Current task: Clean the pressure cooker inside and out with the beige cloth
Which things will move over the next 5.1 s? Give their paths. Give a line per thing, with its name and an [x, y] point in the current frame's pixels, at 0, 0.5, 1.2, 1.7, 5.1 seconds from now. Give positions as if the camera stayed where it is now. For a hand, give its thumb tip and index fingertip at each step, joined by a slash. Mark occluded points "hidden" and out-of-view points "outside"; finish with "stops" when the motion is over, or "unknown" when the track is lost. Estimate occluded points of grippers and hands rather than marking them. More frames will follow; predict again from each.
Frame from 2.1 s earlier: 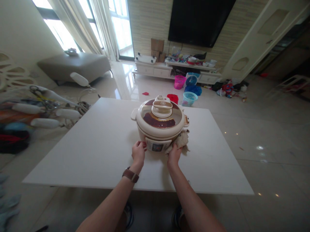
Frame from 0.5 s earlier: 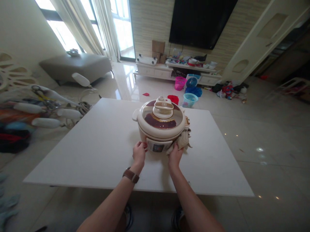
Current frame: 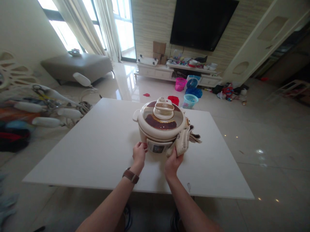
beige patterned cloth: [184, 141] [182, 125] [182, 122] [181, 133] hidden
left hand: [145, 145]/[146, 146] [145, 144]/[146, 146] [146, 144]/[146, 146] [145, 143]/[146, 145] [142, 139]/[144, 139]
right hand: [176, 147]/[179, 141] [173, 138]/[173, 127] [181, 136]/[186, 127] [171, 149]/[175, 139] unknown

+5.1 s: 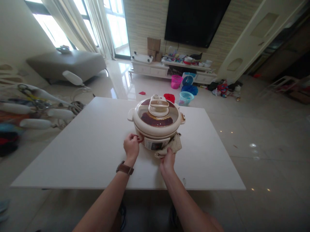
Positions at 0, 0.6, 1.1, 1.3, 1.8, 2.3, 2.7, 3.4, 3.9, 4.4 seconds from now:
beige patterned cloth: hidden [172, 149] [178, 140] [180, 137] [179, 137] [180, 137] [180, 137] [180, 138] [182, 134] [175, 127]
left hand: [136, 137]/[138, 137] [132, 139]/[134, 138] [134, 138]/[135, 138] [136, 137]/[135, 133] [142, 138]/[138, 131] stops

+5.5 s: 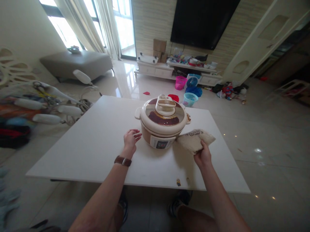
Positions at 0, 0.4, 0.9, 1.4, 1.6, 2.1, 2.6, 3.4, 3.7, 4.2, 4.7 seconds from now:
beige patterned cloth: [195, 140] [208, 149] [214, 166] stops
pressure cooker body: [161, 136] [161, 136] [161, 136] [161, 136] [161, 136] [161, 136] [161, 136] [161, 136] [161, 136] [157, 140] [153, 149]
round pressure cooker lid: [164, 114] [164, 114] [164, 114] [164, 114] [164, 114] [164, 114] [164, 114] [163, 115] [163, 116] [161, 118] [155, 126]
left hand: [137, 133]/[137, 131] [141, 137]/[142, 135] [148, 158]/[148, 157] [131, 168]/[136, 170] [130, 169]/[134, 173] [150, 169]/[148, 166] [149, 149]/[149, 146] [144, 150]/[146, 147] [142, 153]/[144, 150] [139, 143]/[139, 136] [130, 135]/[131, 137]
right hand: [201, 141]/[199, 137] [219, 151]/[215, 145] [248, 189]/[242, 188] outside outside [291, 180]/[295, 175] [167, 111]/[173, 103] [159, 101]/[163, 102] [159, 102]/[163, 103] [159, 106]/[161, 106] [150, 114]/[154, 113]

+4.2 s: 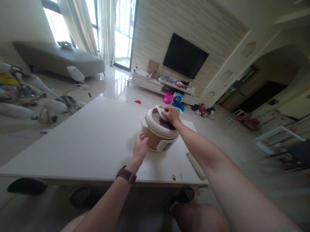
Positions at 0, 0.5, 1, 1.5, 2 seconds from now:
pressure cooker body: [158, 139] [156, 146] stops
left hand: [148, 139]/[146, 134] [140, 131]/[139, 134] stops
right hand: [163, 111]/[163, 112] [157, 116]/[159, 116] [157, 113]/[159, 113] stops

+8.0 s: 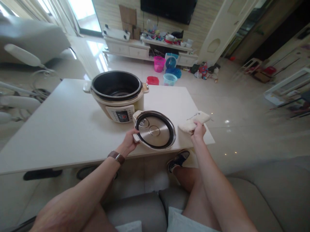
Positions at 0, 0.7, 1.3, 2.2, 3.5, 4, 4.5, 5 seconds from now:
beige patterned cloth: [195, 122] [160, 128] [163, 122] [163, 120] [159, 115] [158, 118] [164, 119] [166, 115]
left hand: [139, 132]/[138, 130] [142, 128]/[141, 128] [144, 122]/[144, 122] stops
right hand: [192, 120]/[192, 120] [157, 140]/[156, 128] [159, 131]/[158, 124] [163, 121]/[161, 120] [162, 118]/[161, 115] [156, 127]/[153, 120] [168, 122]/[165, 121] [169, 121]/[166, 117]

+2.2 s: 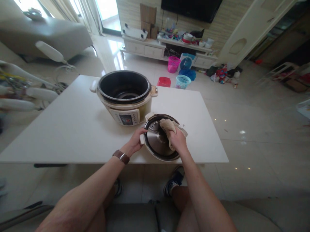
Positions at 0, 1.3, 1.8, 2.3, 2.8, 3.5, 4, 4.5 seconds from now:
beige patterned cloth: [170, 130] [166, 125] [165, 127] [171, 130] [174, 127] [178, 129] [168, 127] [164, 127]
right hand: [170, 130]/[167, 128] [170, 126]/[168, 122] [162, 135]/[159, 126] [175, 132]/[172, 130] [176, 131]/[174, 126] [185, 131]/[183, 129] [171, 133]/[169, 127] [167, 133]/[165, 130]

